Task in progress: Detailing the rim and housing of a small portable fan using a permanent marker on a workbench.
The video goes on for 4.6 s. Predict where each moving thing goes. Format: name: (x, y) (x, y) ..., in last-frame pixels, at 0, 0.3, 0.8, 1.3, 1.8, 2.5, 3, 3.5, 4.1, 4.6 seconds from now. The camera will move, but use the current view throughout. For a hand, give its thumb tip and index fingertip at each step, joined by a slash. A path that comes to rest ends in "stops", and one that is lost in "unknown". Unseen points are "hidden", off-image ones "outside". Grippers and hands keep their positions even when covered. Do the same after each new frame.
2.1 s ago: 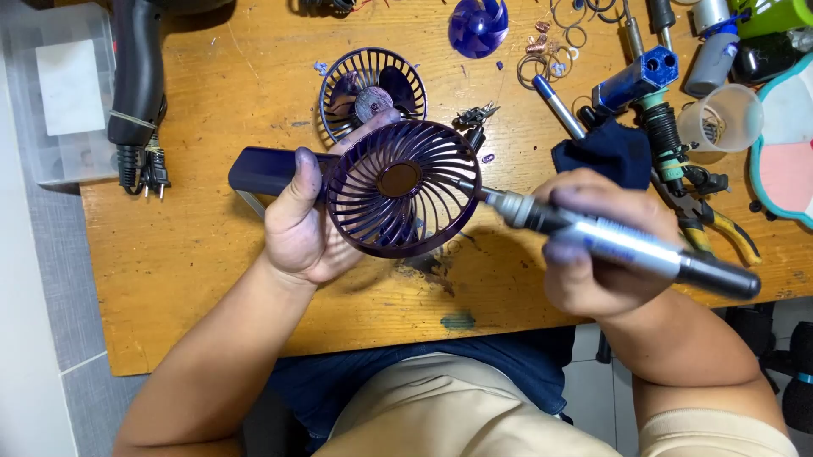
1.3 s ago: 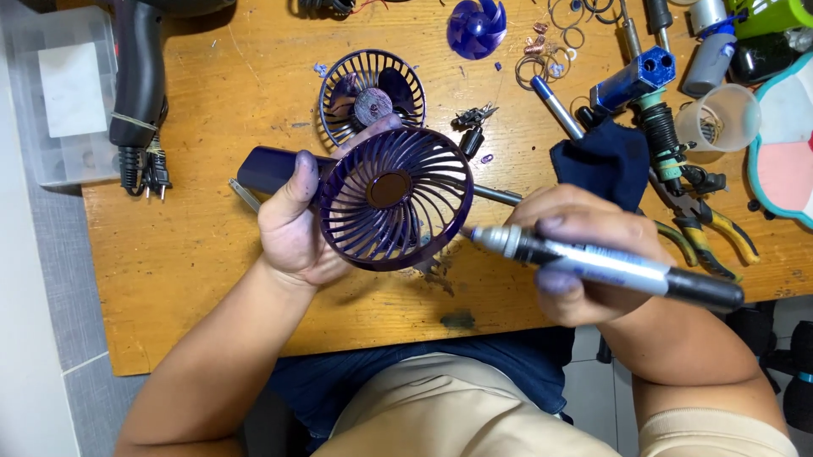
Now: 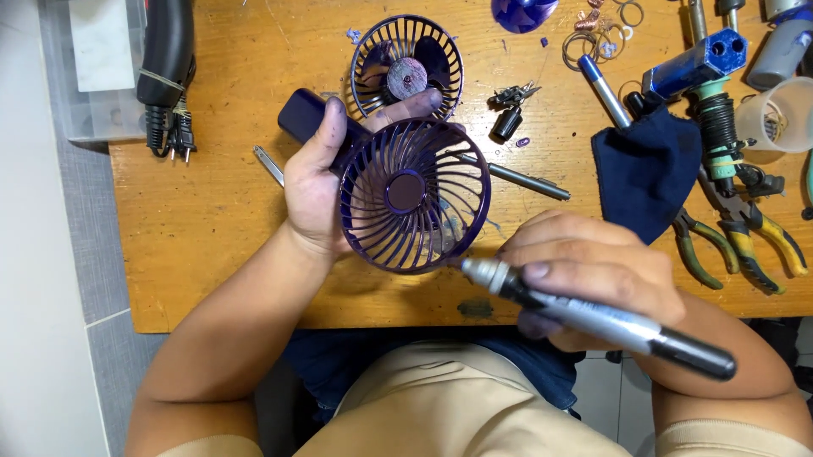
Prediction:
purple fan front housing with grille and handle: (393, 183) (391, 182) (385, 187) (386, 196) (384, 199) (387, 203) (401, 212) (418, 226) (440, 186) (413, 163)
black and silver permanent marker: (594, 319) (595, 315) (633, 270) (620, 302) (623, 292) (631, 298) (593, 194) (546, 230) (569, 222) (658, 247)
left hand: (335, 103)/(435, 100) (334, 101)/(433, 96) (329, 102)/(433, 99) (332, 106)/(439, 109) (327, 103)/(442, 105) (334, 110)/(441, 108) (330, 113)/(456, 121) (340, 120)/(472, 146) (308, 169)/(480, 144) (301, 150)/(456, 128)
right hand: (521, 327)/(530, 279) (528, 320)/(531, 274) (566, 272)/(576, 226) (553, 313)/(553, 266) (566, 294)/(560, 252) (557, 300)/(560, 264) (543, 215)/(574, 189) (523, 242)/(526, 233) (544, 226)/(538, 230) (609, 252)/(628, 206)

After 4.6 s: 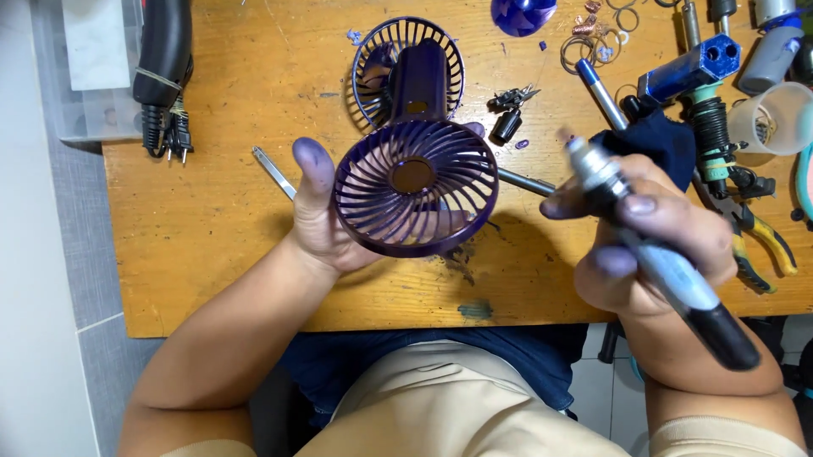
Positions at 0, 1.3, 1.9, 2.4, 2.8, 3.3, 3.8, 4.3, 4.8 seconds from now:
purple fan front housing with grille and handle: (413, 166) (387, 168) (451, 265) (463, 252) (473, 172) (465, 139) (468, 185) (416, 220) (353, 173)
black and silver permanent marker: (658, 249) (600, 275) (649, 115) (599, 126) (674, 94) (636, 100) (648, 104) (588, 132) (675, 189)
left hand: (302, 153)/(454, 131) (291, 86)/(414, 75) (373, 145)/(492, 207) (362, 139)/(474, 235) (401, 200)/(457, 175) (443, 229)/(403, 156) (430, 195)/(441, 151) (494, 257)/(491, 147) (453, 144)/(431, 95)
right hand: (610, 253)/(629, 208) (547, 278)/(545, 229) (601, 156)/(642, 95) (581, 138)/(577, 109) (651, 86)/(657, 54) (608, 91)/(615, 63) (624, 93)/(623, 69) (570, 129)/(570, 100) (650, 177)/(656, 121)

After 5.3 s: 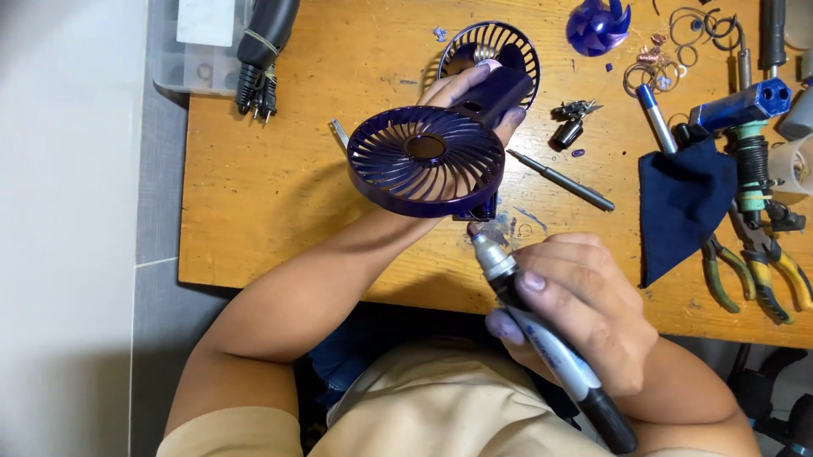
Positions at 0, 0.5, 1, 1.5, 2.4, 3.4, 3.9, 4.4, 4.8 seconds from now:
purple fan front housing with grille and handle: (436, 140) (443, 135) (450, 136) (432, 133) (435, 147) (419, 148) (413, 150) (402, 145) (400, 146)
black and silver permanent marker: (549, 340) (551, 323) (560, 328) (551, 321) (594, 290) (566, 297) (573, 274) (553, 274) (553, 261)
left hand: (519, 111)/(492, 63) (506, 97)/(476, 53) (499, 91)/(472, 48) (497, 96)/(471, 54) (518, 123)/(499, 81) (522, 137)/(510, 94) (527, 149)/(521, 101) (529, 166)/(532, 116) (532, 177)/(537, 129)
right hand: (491, 311)/(531, 279) (499, 297)/(536, 262) (505, 306)/(537, 265) (496, 304)/(528, 256) (545, 271)/(562, 233) (526, 288)/(533, 242) (535, 260)/(549, 214) (513, 266)/(525, 222) (513, 249)/(529, 202)

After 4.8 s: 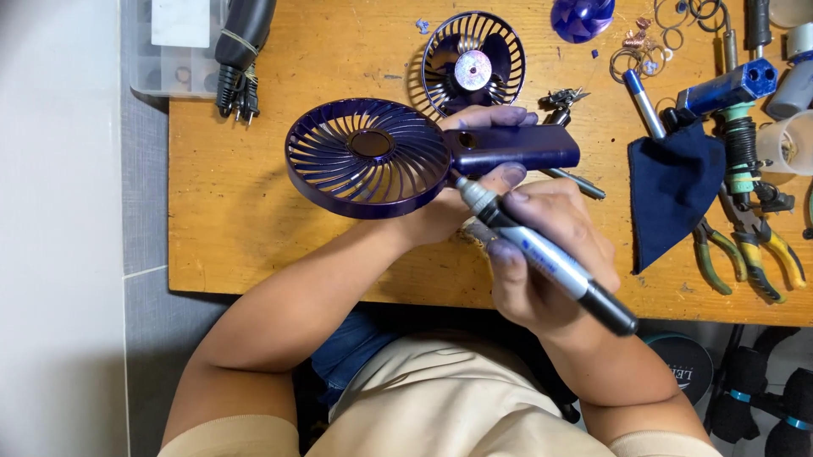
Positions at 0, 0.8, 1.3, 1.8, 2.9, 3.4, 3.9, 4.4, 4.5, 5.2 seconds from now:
purple fan front housing with grille and handle: (385, 143) (389, 152) (387, 159) (485, 92) (507, 101) (503, 94) (485, 82) (494, 83) (492, 87) (497, 93)
black and silver permanent marker: (542, 254) (554, 253) (553, 262) (732, 146) (615, 225) (615, 221) (647, 203) (599, 217) (588, 219) (636, 217)
left hand: (520, 169)/(523, 120) (522, 178)/(525, 124) (521, 172)/(522, 116) (517, 204)/(544, 196) (536, 218)/(552, 203) (508, 218)/(534, 218) (447, 177)/(513, 210) (462, 192)/(482, 217) (463, 192)/(480, 217) (481, 210)/(485, 231)
right hand: (502, 244)/(516, 196) (509, 237)/(516, 191) (502, 249)/(519, 201) (683, 152)/(718, 105) (574, 217)/(570, 193) (575, 209)/(565, 190) (599, 191)/(612, 159) (542, 222)/(568, 177) (531, 220)/(558, 178) (586, 214)/(615, 171)

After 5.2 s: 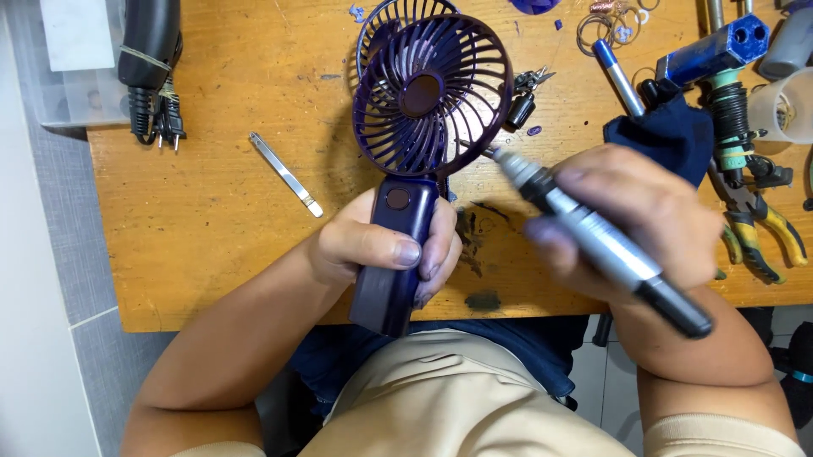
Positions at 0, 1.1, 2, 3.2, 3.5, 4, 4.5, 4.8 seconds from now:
purple fan front housing with grille and handle: (418, 109) (422, 106) (378, 32) (432, 10) outside (444, 12) (450, 14) (454, 16)
black and silver permanent marker: (597, 240) (776, 183) (565, 168) (630, 125) (803, 133) (653, 175) (552, 192) (543, 193)
left hand: (410, 256)/(427, 267) (432, 259)/(437, 258) (458, 195)/(472, 107) (461, 176)/(425, 124) (434, 159)/(393, 113) (449, 158)/(436, 146) (455, 172)/(443, 148) (458, 178)/(446, 151)
right hand: (542, 239)/(571, 185) (731, 167)/(747, 121) (471, 224)/(541, 165) (560, 142)/(609, 103) (783, 141)/(793, 44) (609, 162)/(605, 138) (507, 183)/(543, 144) (499, 181)/(537, 148)

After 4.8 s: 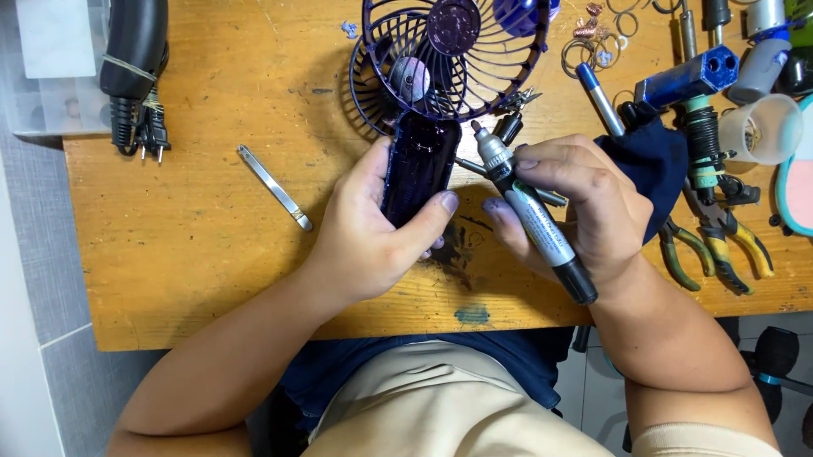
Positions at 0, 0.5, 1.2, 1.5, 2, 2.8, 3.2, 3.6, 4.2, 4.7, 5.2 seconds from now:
purple fan front housing with grille and handle: (448, 42) (450, 46) (452, 44) (454, 44) (462, 51) (461, 51) (463, 55) (464, 64) (445, 77) (438, 93) (435, 116)
black and silver permanent marker: (533, 213) (529, 213) (556, 207) (565, 211) (594, 205) (574, 212) (601, 210) (593, 217) (613, 201) (638, 217) (679, 210)
left hand: (451, 197)/(439, 171) (457, 199)/(444, 171) (454, 203)/(441, 175) (450, 202)/(434, 184) (448, 204)/(433, 187) (445, 206)/(432, 183) (417, 197)/(415, 168) (410, 197)/(412, 170) (376, 199)/(372, 177) (355, 202)/(364, 178) (339, 217)/(358, 184)
right hand: (491, 201)/(528, 171) (488, 190)/(526, 175) (512, 184)/(549, 165) (520, 181)/(550, 164) (562, 168)/(582, 161) (526, 184)/(566, 163) (548, 174)/(587, 156) (538, 180)/(572, 162) (556, 164)/(588, 145) (563, 208)/(577, 156) (615, 194)/(622, 142)

